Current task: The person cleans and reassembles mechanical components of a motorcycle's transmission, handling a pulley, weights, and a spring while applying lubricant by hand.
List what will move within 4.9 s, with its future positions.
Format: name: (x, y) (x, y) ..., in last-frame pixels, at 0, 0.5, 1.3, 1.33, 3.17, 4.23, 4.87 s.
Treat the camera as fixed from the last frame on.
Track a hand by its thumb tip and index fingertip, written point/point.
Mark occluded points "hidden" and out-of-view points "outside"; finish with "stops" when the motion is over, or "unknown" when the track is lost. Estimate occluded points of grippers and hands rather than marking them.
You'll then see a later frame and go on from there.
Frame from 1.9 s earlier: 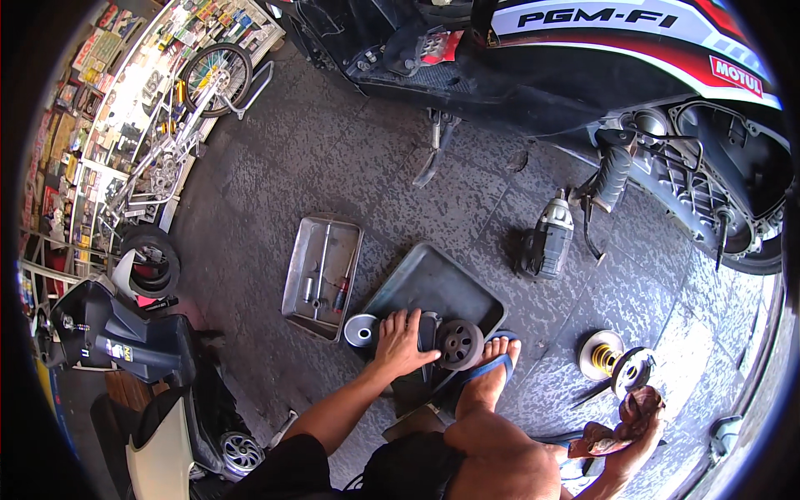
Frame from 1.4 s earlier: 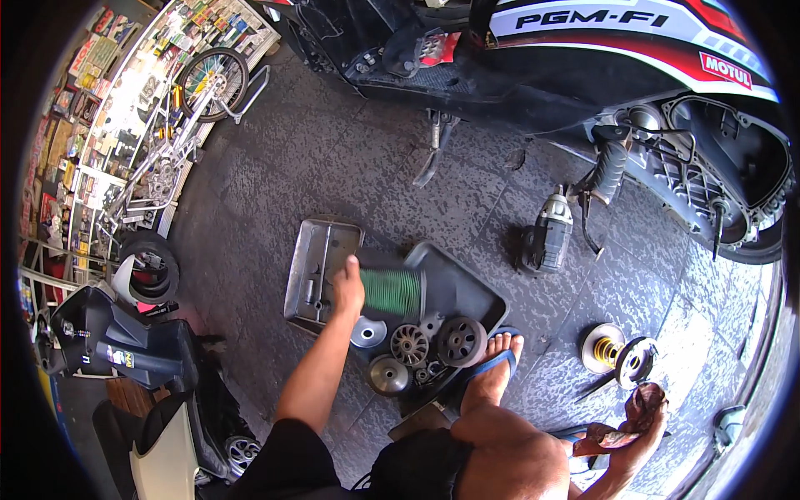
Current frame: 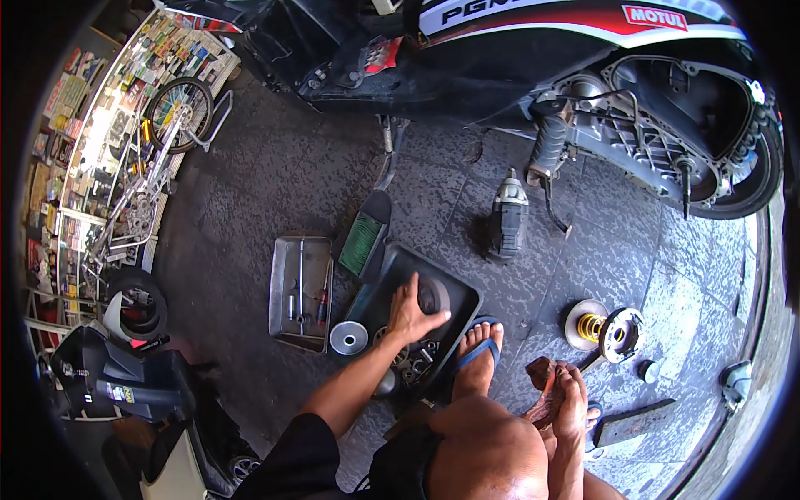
dark clutch bell with holes: (430, 297) (408, 274) (404, 281) stops
silver variator pulley: (349, 339) (349, 339) (349, 339) (349, 339) hidden (416, 390) (426, 378)
orange rag: (542, 390) (538, 389) (536, 383) (538, 384) (478, 358) (587, 388) (501, 347)
ring-shaped clutch shoe assembly: (621, 335) (621, 335) (621, 335) (621, 335) (621, 335) (631, 331) (470, 305)
left hand: (446, 316)/(413, 273) (415, 287)/(389, 253) (349, 369)/(355, 378) (351, 367)/(354, 375) (449, 355)/(503, 338) (393, 369)/(422, 367) (393, 354)/(426, 352)
right hand: (569, 376)/(556, 365) (560, 367)/(551, 364) (558, 359)/(549, 357) (558, 360)/(550, 357) (457, 382)/(487, 345) (638, 344)/(615, 341) (481, 309)/(493, 317)

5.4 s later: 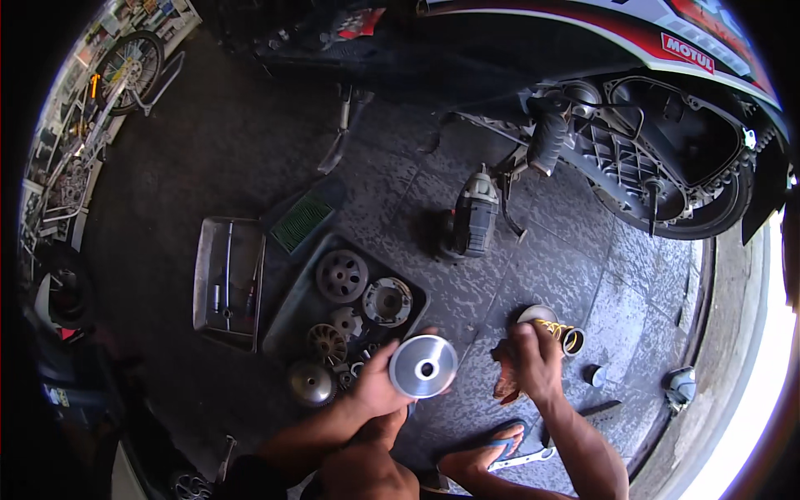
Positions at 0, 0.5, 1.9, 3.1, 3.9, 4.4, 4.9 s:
silver variator pulley: (422, 366) (470, 380) (515, 363) (510, 350) stops
orange rag: (506, 371) (476, 334) hidden (463, 385) stops
red blister package: (359, 22) (359, 22) (359, 22) (359, 22) (364, 17) outside (439, 233)
left hand: (393, 338)/(436, 335) (472, 354)/(491, 351) (510, 383)/(533, 335) (341, 278)/(336, 284) (365, 30)/(357, 24) (348, 6)/(341, 13) (350, 203)/(365, 209)
right hand: (522, 324)/(510, 337) (506, 330)/(496, 343) (461, 379)/(475, 347) (431, 394)/(441, 377) (445, 390)/(446, 377) (440, 391)/(440, 378) (465, 354)/(462, 301)

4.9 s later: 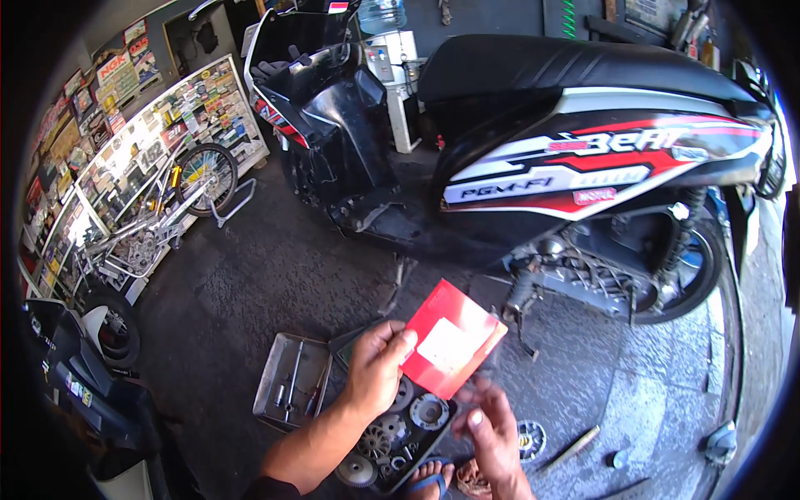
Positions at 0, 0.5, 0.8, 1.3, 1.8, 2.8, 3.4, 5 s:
red blister package: (450, 340) (466, 492) outside outside outside (504, 497) (504, 494) outside
bunch of cream roller weights: hidden (464, 484) outside outside outside (497, 498) (496, 497) outside
left hand: (411, 329)/(418, 332) (413, 438)/(465, 400) (442, 492)/(496, 464) (448, 484)/(488, 456) (451, 498)/(467, 460) outside/(472, 490) outside outside
right hand: (472, 413)/(475, 389) (481, 491)/(492, 496) outside outside outside outside outside (584, 499)/outside

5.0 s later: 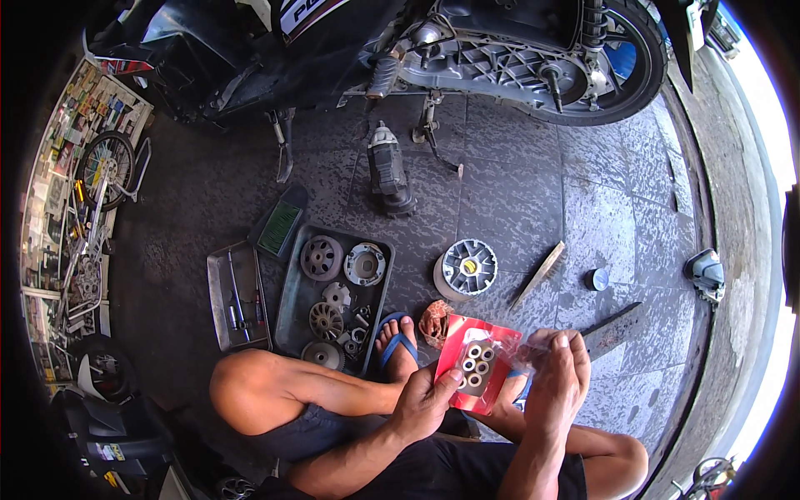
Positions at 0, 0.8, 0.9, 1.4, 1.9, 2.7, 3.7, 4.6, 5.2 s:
red blister package: (476, 364) (511, 341) (517, 338) (507, 328) (532, 358) (593, 382) stops
bunch of cream roller weights: (476, 364) hidden hidden hidden (572, 390) (484, 385) (448, 393) (441, 387) (442, 381)
cream roller weight: hidden hidden hidden hidden hidden hidden (506, 399) (506, 369) (481, 259)
left hand: (458, 369)/(475, 363) (487, 393)/(479, 366) (496, 397)/(483, 365) (493, 395)/(472, 345) (532, 395)/(529, 362) (471, 358)/(504, 361) (444, 361)/(465, 367) (426, 358)/(451, 371) (426, 353)/(451, 364)
right hand: (563, 335)/(546, 343) (484, 356)/(490, 324) (470, 357)/(479, 331) (486, 348)/(483, 340) (613, 374)/(586, 351) (572, 396)/(571, 372) (498, 409)/(508, 385) (509, 374)/(506, 367) (493, 266)/(492, 253)

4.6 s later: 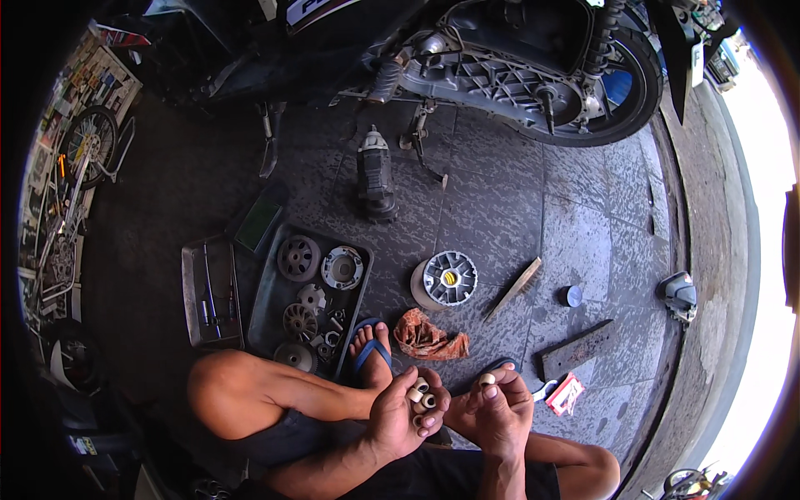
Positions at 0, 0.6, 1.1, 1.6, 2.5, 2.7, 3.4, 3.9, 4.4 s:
cream roller weight: (488, 380) (464, 272) stops
cream roller weight: hidden hidden hidden hidden (453, 390) (454, 390) hidden hidden (467, 355)
left hand: (407, 367)/(432, 381) (406, 362)/(432, 374) (396, 354)/(441, 366) (410, 365)/(452, 357) (443, 385)/(451, 395) (441, 381)/(454, 396) (436, 370)/(447, 392) (445, 371)/(452, 394) (416, 354)/(427, 361)
right hand: (490, 385)/(486, 378) (474, 279)/(474, 266) (483, 275)/(480, 259) (437, 398)/(436, 368) (455, 404)/(451, 387) (453, 402)/(452, 385) (496, 345)/(504, 347) (500, 339)/(502, 345) (477, 355)/(466, 352)

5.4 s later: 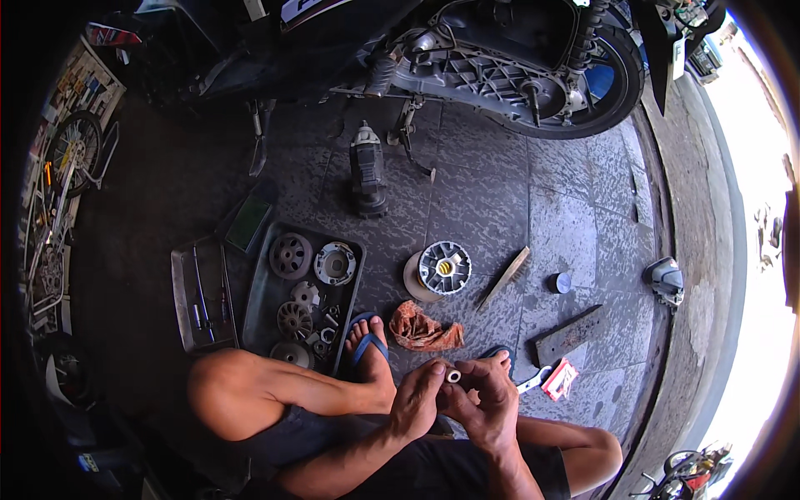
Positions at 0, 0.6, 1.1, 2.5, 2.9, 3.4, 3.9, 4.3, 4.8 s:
cream roller weight: (454, 375) (449, 366) (477, 297) hidden hidden hidden hidden hidden hidden
cream roller weight: hidden hidden hidden hidden (440, 361) (445, 359) (455, 288) (452, 282) hidden
left hand: (437, 363)/(454, 371) (440, 358)/(453, 375) (439, 352)/(449, 374) (402, 342)/(447, 339) (421, 348)/(449, 348) (440, 358)/(450, 354) (435, 354)/(448, 354) (433, 353)/(446, 356) (412, 346)/(436, 347)
right hand: (452, 386)/(460, 370) (451, 376)/(456, 358) (469, 305)/(473, 294) (446, 380)/(445, 350) (443, 374)/(446, 355) (449, 370)/(454, 356) (455, 294)/(463, 290) (440, 284)/(454, 290) (464, 304)/(465, 306)

